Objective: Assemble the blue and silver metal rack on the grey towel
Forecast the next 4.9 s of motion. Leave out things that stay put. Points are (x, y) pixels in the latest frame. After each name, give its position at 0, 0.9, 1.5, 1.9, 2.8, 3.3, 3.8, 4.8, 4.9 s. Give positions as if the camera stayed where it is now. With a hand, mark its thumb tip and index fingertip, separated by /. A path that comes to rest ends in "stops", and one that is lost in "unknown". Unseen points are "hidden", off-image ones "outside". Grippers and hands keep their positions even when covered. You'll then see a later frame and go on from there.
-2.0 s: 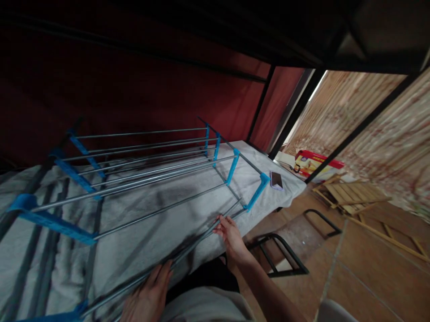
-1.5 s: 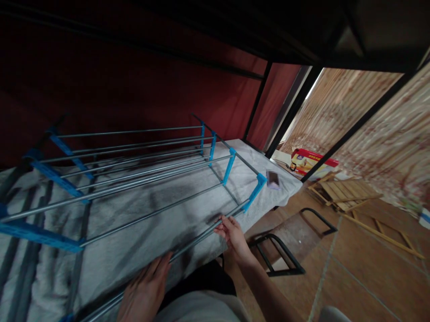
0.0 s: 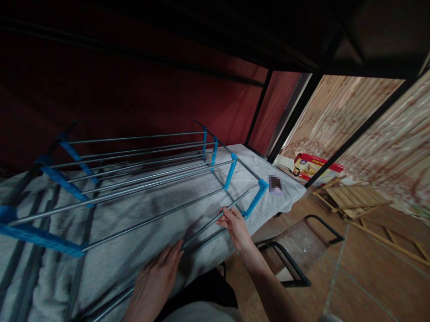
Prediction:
silver metal rod: (189, 240) (190, 204) (185, 205) (184, 205) (155, 211) (160, 208) (165, 206) stops
blue and silver metal rack: (161, 191) (161, 191) (161, 191) (161, 191) (161, 191) (161, 191) (161, 191) (170, 178) (170, 178)
left hand: (178, 255)/(183, 242) (180, 213)/(185, 208) (174, 216)/(181, 210) (173, 215)/(181, 207) (100, 236)/(105, 232) (216, 186)/(219, 183) (229, 182)/(226, 182) stops
right hand: (225, 208)/(224, 213) (214, 197)/(216, 198) (209, 199)/(212, 199) (209, 199)/(212, 198) (204, 193)/(209, 197) (204, 190)/(205, 193) (215, 190)/(217, 191) (228, 183)/(226, 181) (228, 184)/(226, 181)

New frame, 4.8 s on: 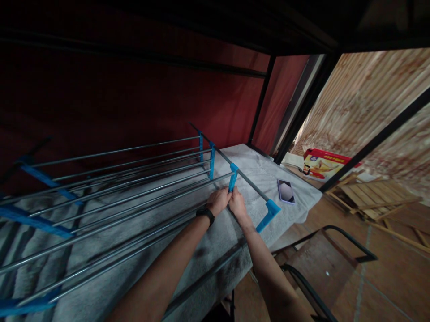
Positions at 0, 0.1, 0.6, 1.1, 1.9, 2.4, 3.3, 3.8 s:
silver metal rod: (158, 230) (157, 230) (154, 228) (155, 226) (154, 224) (155, 226) (167, 223) (152, 235)
blue and silver metal rack: (158, 200) (157, 201) (157, 201) (157, 202) (158, 201) (159, 203) (158, 210) (158, 210)
left hand: (231, 194)/(229, 193) (231, 194)/(229, 194) (232, 192)/(228, 191) (233, 190)/(228, 190) (231, 187)/(230, 181) (231, 188)/(229, 187) (167, 229)/(167, 217) (125, 275)/(121, 259)

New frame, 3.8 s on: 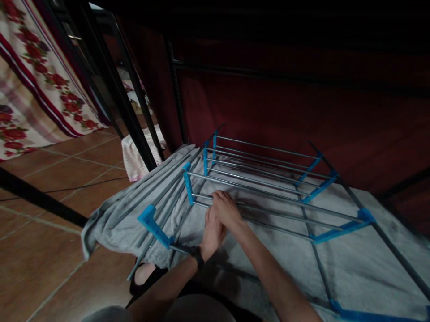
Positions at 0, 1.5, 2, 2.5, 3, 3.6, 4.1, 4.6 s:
blue and silver metal rack: (259, 193) (250, 192) (256, 187) (261, 189) stops
left hand: (222, 217)/(225, 207) (195, 195)/(193, 195) (292, 220)/(299, 214) (338, 221)/(335, 222) (338, 231)/(339, 224) (330, 228)/(335, 219) (323, 231)/(323, 231) unknown
right hand: (216, 202)/(211, 198) (202, 199)/(202, 192) (369, 238)/(355, 228) (345, 218)/(339, 221) (344, 218)/(336, 220) (345, 218)/(339, 220) (344, 221)/(337, 220) (344, 219)/(335, 221)

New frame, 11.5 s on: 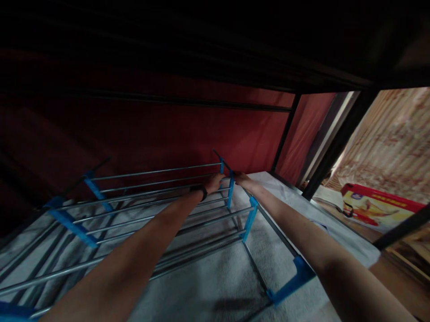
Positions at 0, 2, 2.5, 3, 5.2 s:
left hand: (223, 183)/(226, 183) (226, 182)/(229, 183) (219, 184)/(228, 180) (187, 190)/(193, 182) (74, 200)/(83, 205)

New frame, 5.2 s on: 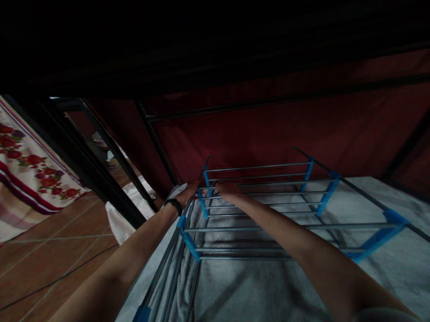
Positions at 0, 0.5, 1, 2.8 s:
right hand: (217, 189)/(215, 190) (217, 190)/(215, 189) (216, 189)/(213, 187) (207, 234)/(209, 233)

